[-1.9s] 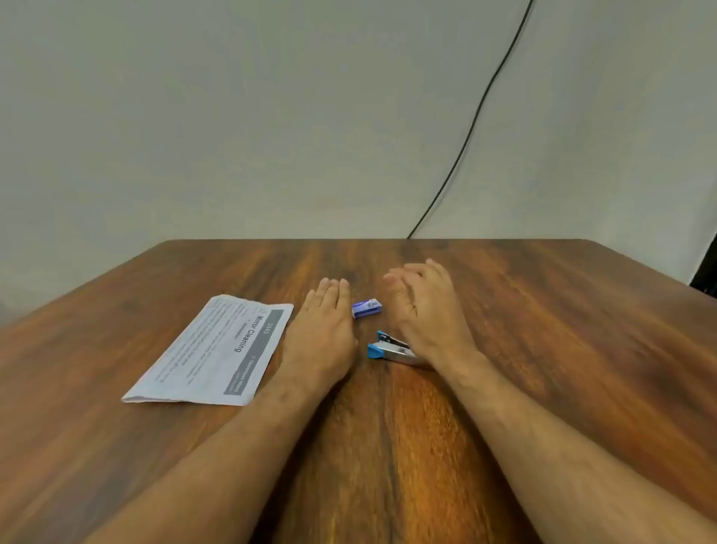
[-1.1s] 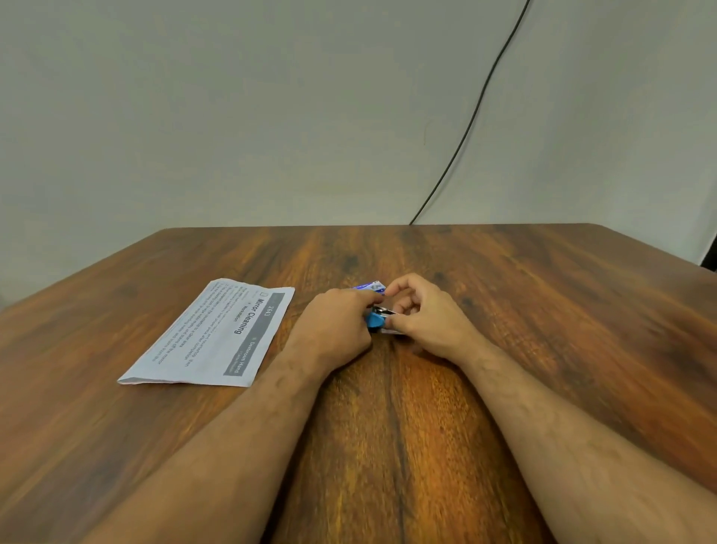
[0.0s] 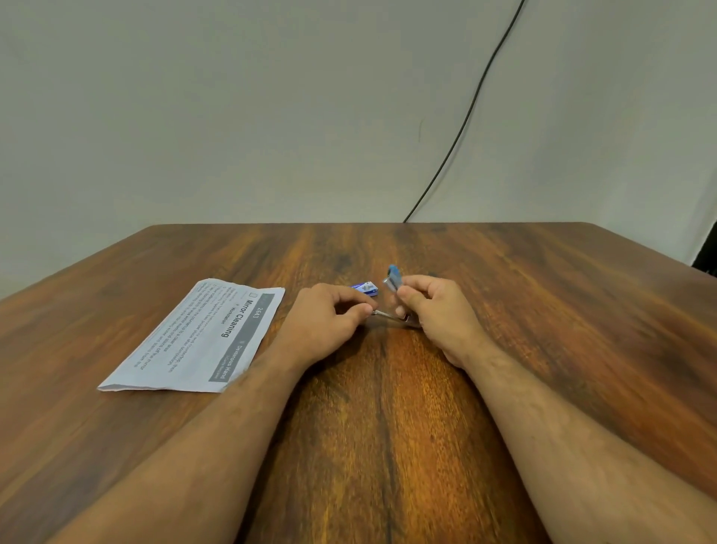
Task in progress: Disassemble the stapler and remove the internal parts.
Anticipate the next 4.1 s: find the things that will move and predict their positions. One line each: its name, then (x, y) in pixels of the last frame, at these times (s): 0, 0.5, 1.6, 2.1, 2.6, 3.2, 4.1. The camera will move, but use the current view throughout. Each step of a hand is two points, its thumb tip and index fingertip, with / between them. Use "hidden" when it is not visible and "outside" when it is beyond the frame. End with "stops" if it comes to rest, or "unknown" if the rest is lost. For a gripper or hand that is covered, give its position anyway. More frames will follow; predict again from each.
blue and silver stapler: (395, 301) (394, 310) (397, 313) (408, 306) (405, 306) (370, 314) (374, 313)
left hand: (366, 304)/(376, 305) (373, 279)/(375, 260) (362, 300)/(371, 297) (366, 302)/(366, 298) (358, 309)/(365, 302) (350, 317)/(357, 312) (366, 315)/(368, 302)
right hand: (402, 286)/(388, 284) (392, 292)/(387, 280) (398, 288)/(398, 273) (423, 292)/(441, 262) (433, 291)/(450, 267) (379, 299)/(372, 296) (391, 305)/(366, 307)

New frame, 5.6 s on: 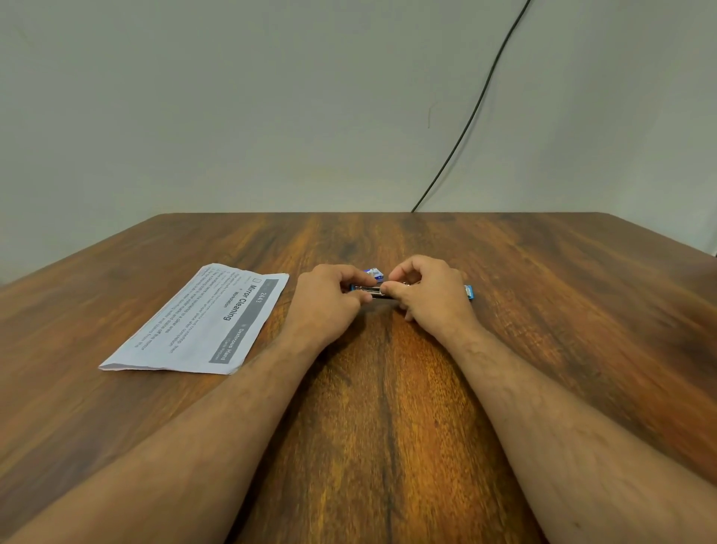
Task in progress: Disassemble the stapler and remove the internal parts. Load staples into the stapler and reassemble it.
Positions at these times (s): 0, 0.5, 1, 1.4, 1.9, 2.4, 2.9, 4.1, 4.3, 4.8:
small blue staple box: (374, 275) (374, 275) (374, 275) (374, 275) (374, 275) (374, 275) (374, 275) (351, 277) stops
left hand: (368, 294)/(376, 279) (360, 290)/(367, 280) (359, 296)/(323, 221) (356, 297)/(369, 268) (358, 287)/(365, 283) (358, 286)/(363, 292) (374, 280)/(375, 259) (357, 283)/(361, 280) (351, 284)/(356, 284) (341, 278)/(349, 269)
right hand: (385, 282)/(390, 280) (408, 287)/(394, 277) (396, 282)/(384, 275) (393, 280)/(382, 272) (403, 277)/(385, 277) (395, 275)/(389, 256) (382, 304)/(381, 315) (384, 299)/(384, 299) (382, 307)/(378, 306) (371, 315)/(365, 314)

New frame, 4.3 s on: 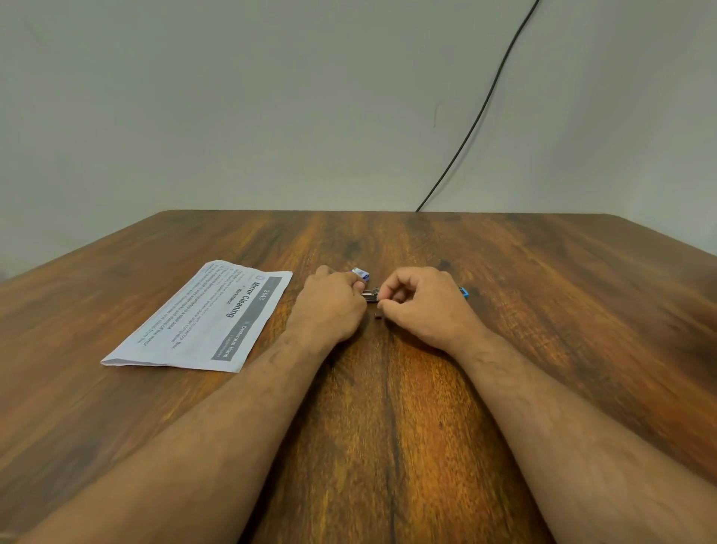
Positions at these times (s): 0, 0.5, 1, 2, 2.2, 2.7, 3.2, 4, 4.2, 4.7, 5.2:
small blue staple box: (360, 275) (357, 274) (378, 270) (376, 290) (372, 286) (373, 287) (375, 290) (368, 292) (368, 292) (377, 291) (376, 289)
left hand: (355, 282)/(360, 283) (345, 276)/(353, 268) (361, 277)/(383, 262) (400, 306)/(393, 275) (391, 300)/(389, 273) (389, 297)/(386, 276) (386, 298)/(385, 281) (387, 301)/(385, 287) (388, 304)/(386, 289) (383, 305)/(386, 282) (381, 300)/(386, 279)
right hand: (386, 306)/(382, 306) (375, 314)/(369, 313) (427, 282)/(400, 280) (390, 280)/(388, 289) (389, 276)/(389, 287) (438, 273)/(417, 267) (424, 265)/(407, 258) (387, 283)/(388, 283) (388, 287)/(390, 283) (407, 287)/(405, 278) (414, 275)/(396, 272)

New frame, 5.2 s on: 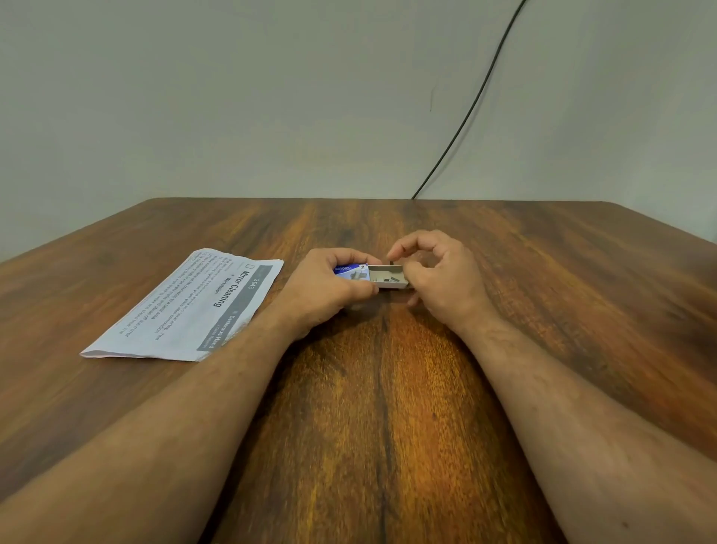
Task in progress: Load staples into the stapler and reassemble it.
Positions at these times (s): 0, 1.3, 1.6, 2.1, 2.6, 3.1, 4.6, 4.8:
small blue staple box: (367, 275) (364, 263) (364, 263) (360, 265) (362, 260) (359, 259) (350, 262) (342, 259)
short strip of staples: (391, 279) (402, 236) (401, 238) (385, 254) (392, 244) (393, 240) (387, 253) (392, 259)
left hand: (373, 287)/(379, 266) (374, 272)/(370, 259) (377, 268)/(372, 258) (380, 278)/(377, 253) (380, 270)/(379, 245) (380, 264)/(379, 240) (381, 269)/(369, 253) (373, 263)/(363, 252)
right hand: (408, 261)/(389, 258) (411, 226)/(403, 234) (411, 230)/(404, 236) (394, 245)/(388, 251) (401, 237)/(396, 241) (405, 234)/(397, 238) (392, 251)/(390, 257) (397, 260)/(399, 262)

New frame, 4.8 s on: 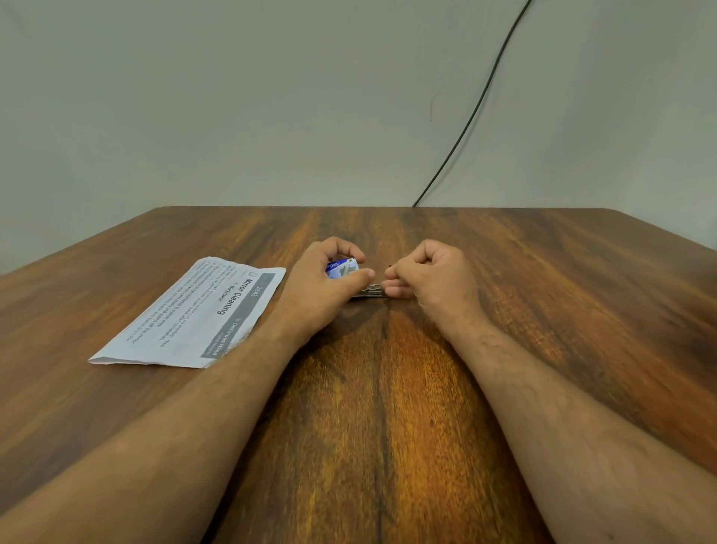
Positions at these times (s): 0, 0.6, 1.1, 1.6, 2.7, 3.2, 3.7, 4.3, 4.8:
small blue staple box: (343, 268) (341, 254) (364, 279) stops
short strip of staples: (392, 267) hidden hidden hidden (378, 273) (375, 272) (373, 273) (375, 282) (369, 286)
left hand: (373, 271)/(364, 260) (346, 260)/(336, 252) (337, 271)/(351, 272) (338, 279)/(362, 276) (374, 278)/(374, 271) (372, 275)/(373, 270) (367, 275)/(373, 266) (360, 289)/(362, 281) (354, 292)/(362, 284)
right hand: (397, 269)/(399, 270) (381, 289)/(385, 280) (374, 286)/(369, 280) (384, 277)/(376, 273) (380, 277)/(379, 270) (377, 275)/(378, 272) (377, 272)/(374, 271) (378, 274)/(372, 267) (375, 284)/(372, 271)

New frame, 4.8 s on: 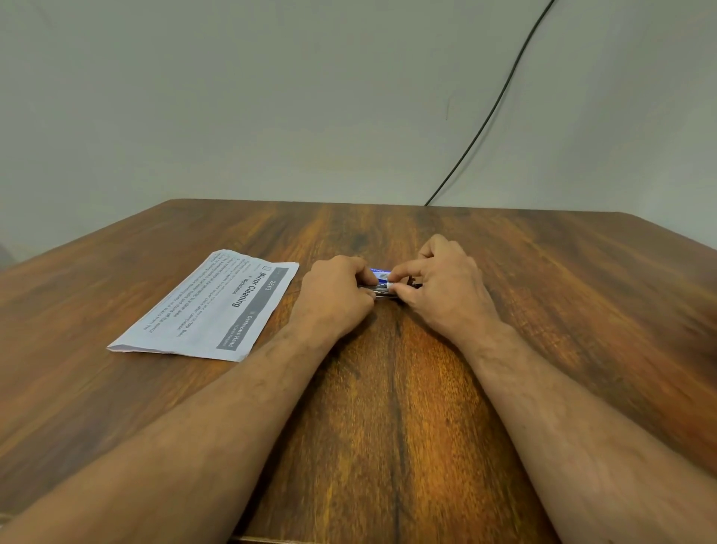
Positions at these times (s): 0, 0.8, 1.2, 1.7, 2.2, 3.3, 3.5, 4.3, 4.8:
blue and silver stapler: (384, 293) (384, 294) (384, 294) (390, 294) (395, 295) (381, 295) (381, 293) (394, 280) (397, 282)
left hand: (368, 288)/(375, 281) (372, 291)/(378, 284) (372, 290)/(376, 285) (373, 294)/(378, 287) (373, 301)/(382, 282) (371, 296)/(384, 280) (369, 296)/(383, 281) (336, 275)/(359, 273) (355, 267)/(374, 265)
right hand: (389, 281)/(386, 268) (389, 280)/(385, 272) (389, 281)/(386, 276) (399, 286)/(377, 283) (412, 291)/(370, 288) (385, 288)/(384, 284) (387, 288)/(381, 286) (423, 279)/(410, 274) (408, 259)/(425, 221)

